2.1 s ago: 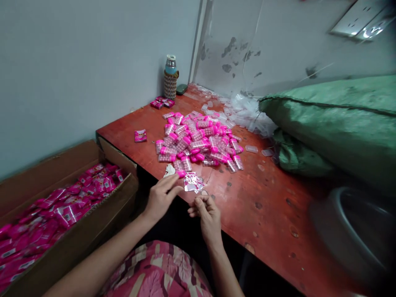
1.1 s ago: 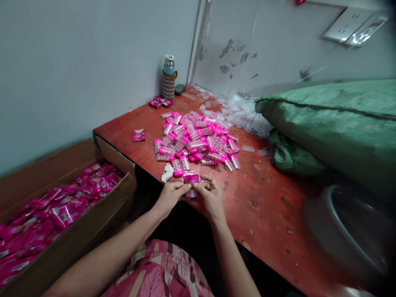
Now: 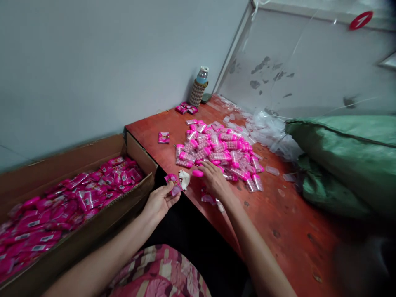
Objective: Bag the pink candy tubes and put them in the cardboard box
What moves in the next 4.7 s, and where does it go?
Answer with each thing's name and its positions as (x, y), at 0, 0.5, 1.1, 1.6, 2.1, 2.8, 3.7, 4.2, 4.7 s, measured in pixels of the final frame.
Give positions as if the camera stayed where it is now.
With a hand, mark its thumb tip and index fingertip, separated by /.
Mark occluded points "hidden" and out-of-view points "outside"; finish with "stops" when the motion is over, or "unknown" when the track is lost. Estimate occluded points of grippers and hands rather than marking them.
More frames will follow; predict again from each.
pink candy wrapper: (174, 184) (188, 182) (196, 184) (203, 188) (208, 191) (209, 193) (202, 197) hidden hidden
pink-capped candy tube: (199, 172) (199, 202) (205, 205) (209, 206) (213, 202) (214, 209) (210, 206) hidden hidden
left hand: (173, 183)/(174, 185) (187, 184)/(186, 187) (198, 189)/(197, 196) (208, 197)/(206, 201) (211, 201)/(209, 205) (210, 202)/(208, 212) (210, 214)/(208, 219) (189, 189)/(185, 174) (209, 198)/(211, 188)
right hand: (203, 175)/(197, 168) (196, 205)/(192, 207) (202, 207)/(197, 209) (203, 208)/(198, 210) (206, 209)/(202, 212) (208, 210)/(201, 215) (205, 214)/(207, 214) (210, 214)/(206, 220) (218, 216)/(214, 222)

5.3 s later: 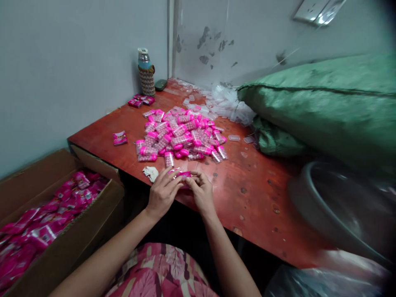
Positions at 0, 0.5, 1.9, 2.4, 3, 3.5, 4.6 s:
pink candy wrapper: (183, 176) (178, 179) (173, 180) (171, 180) (174, 178) (179, 179) hidden
pink-capped candy tube: (215, 155) (215, 155) (207, 185) (185, 198) (182, 195) (182, 197) hidden
left hand: (180, 186)/(183, 175) (179, 183)/(182, 183) (171, 181)/(171, 181) (170, 179)/(170, 181) (175, 181)/(178, 186) (182, 186)/(182, 192) (146, 184)/(148, 173)
right hand: (189, 177)/(190, 172) (184, 179)/(186, 176) (210, 189)/(211, 182) (186, 202)/(186, 200) (183, 199)/(182, 199) (184, 199)/(182, 200) (187, 192)/(187, 193)

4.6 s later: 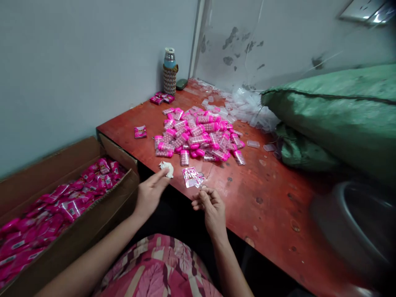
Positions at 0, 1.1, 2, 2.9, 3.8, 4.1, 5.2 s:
pink candy wrapper: hidden (200, 182) (193, 176) (197, 178) (185, 182) (118, 164) hidden
pink-capped candy tube: (239, 157) (239, 157) (208, 193) (201, 194) (190, 189) (117, 169) hidden
left hand: (165, 177)/(166, 167) (199, 184)/(202, 187) (190, 176)/(190, 178) (201, 184)/(202, 189) (184, 191)/(186, 195) (142, 172)/(150, 163) (195, 183)/(199, 185)
right hand: (203, 191)/(202, 193) (207, 178)/(207, 175) (209, 200)/(204, 200) (198, 199)/(196, 201) (193, 198)/(199, 198) (204, 193)/(203, 198) (203, 181)/(204, 176)

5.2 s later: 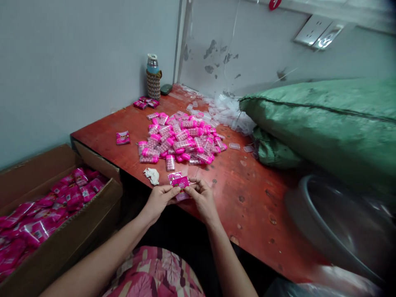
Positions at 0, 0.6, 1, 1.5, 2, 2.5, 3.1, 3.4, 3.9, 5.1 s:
pink candy wrapper: (181, 186) (170, 188) (172, 182) (169, 184) (169, 182) (168, 184) (167, 182) (172, 182) (175, 182) (160, 183)
pink-capped candy tube: (205, 159) (207, 159) (208, 185) (207, 184) (206, 184) (206, 186) (180, 200) (177, 199) (180, 198) (164, 190)
left hand: (180, 188)/(185, 190) (171, 185)/(169, 191) (170, 183)/(172, 184) (168, 185)/(170, 185) (166, 184)/(168, 183) (165, 183)/(166, 184) (166, 182)/(167, 182) (171, 183)/(174, 187) (179, 189)/(178, 195) (162, 191)/(163, 193)
right hand: (188, 186)/(189, 181) (207, 167)/(203, 163) (216, 183)/(216, 175) (198, 182)/(200, 182) (204, 183)/(209, 173) (200, 189)/(211, 182) (184, 206)/(181, 208) (180, 204)/(176, 207) (179, 204)/(176, 204) (177, 198)/(178, 199)

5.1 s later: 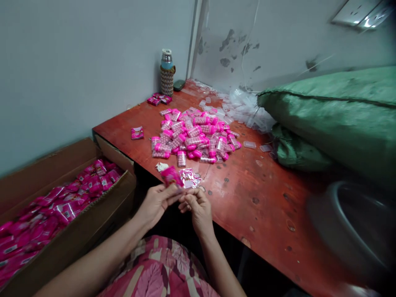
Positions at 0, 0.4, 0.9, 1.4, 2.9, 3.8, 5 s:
pink candy wrapper: hidden hidden (191, 177) (187, 180) (173, 171) (178, 171) (101, 168)
pink-capped candy tube: (181, 158) (181, 158) (181, 158) (181, 158) (180, 188) (183, 186) (110, 163)
left hand: (173, 185)/(174, 187) (180, 182)/(180, 171) (189, 182)/(193, 176) (184, 179)/(186, 185) (174, 172)/(175, 181) (183, 178)/(183, 184) (113, 170)/(134, 164)
right hand: (188, 193)/(189, 195) (194, 192)/(192, 199) (202, 183)/(205, 177) (191, 177)/(195, 172) (181, 187)/(179, 190) (187, 189)/(188, 185) (197, 187)/(196, 188)

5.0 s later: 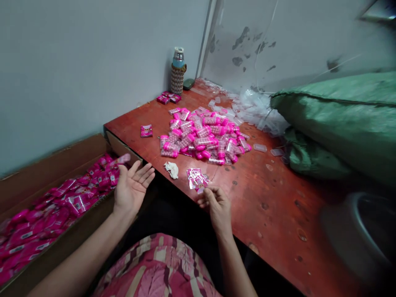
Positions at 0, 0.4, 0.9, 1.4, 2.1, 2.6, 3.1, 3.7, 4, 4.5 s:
pink candy wrapper: (199, 184) (200, 184) (197, 184) (185, 182) (186, 179) (186, 180) (185, 179) (188, 179) (192, 179) (194, 177)
pink-capped candy tube: hidden hidden hidden hidden (221, 190) (221, 192) (221, 193) (205, 199) (201, 196) (200, 195)
left hand: (125, 167)/(144, 162) (192, 188)/(195, 183) (198, 183)/(199, 185) (188, 179)/(188, 181) (186, 174)/(186, 177) (185, 177)/(185, 179) (185, 176)/(185, 178) (187, 177)/(188, 178) (191, 178)/(192, 180) (200, 184)/(198, 189)
right hand: (206, 189)/(205, 190) (207, 191)/(207, 191) (208, 192)/(205, 194) (225, 149)/(215, 143) (223, 190)/(225, 193) (210, 192)/(212, 188) (226, 189)/(227, 179) (206, 203)/(203, 205) (202, 201)/(199, 202) (198, 200)/(197, 200)

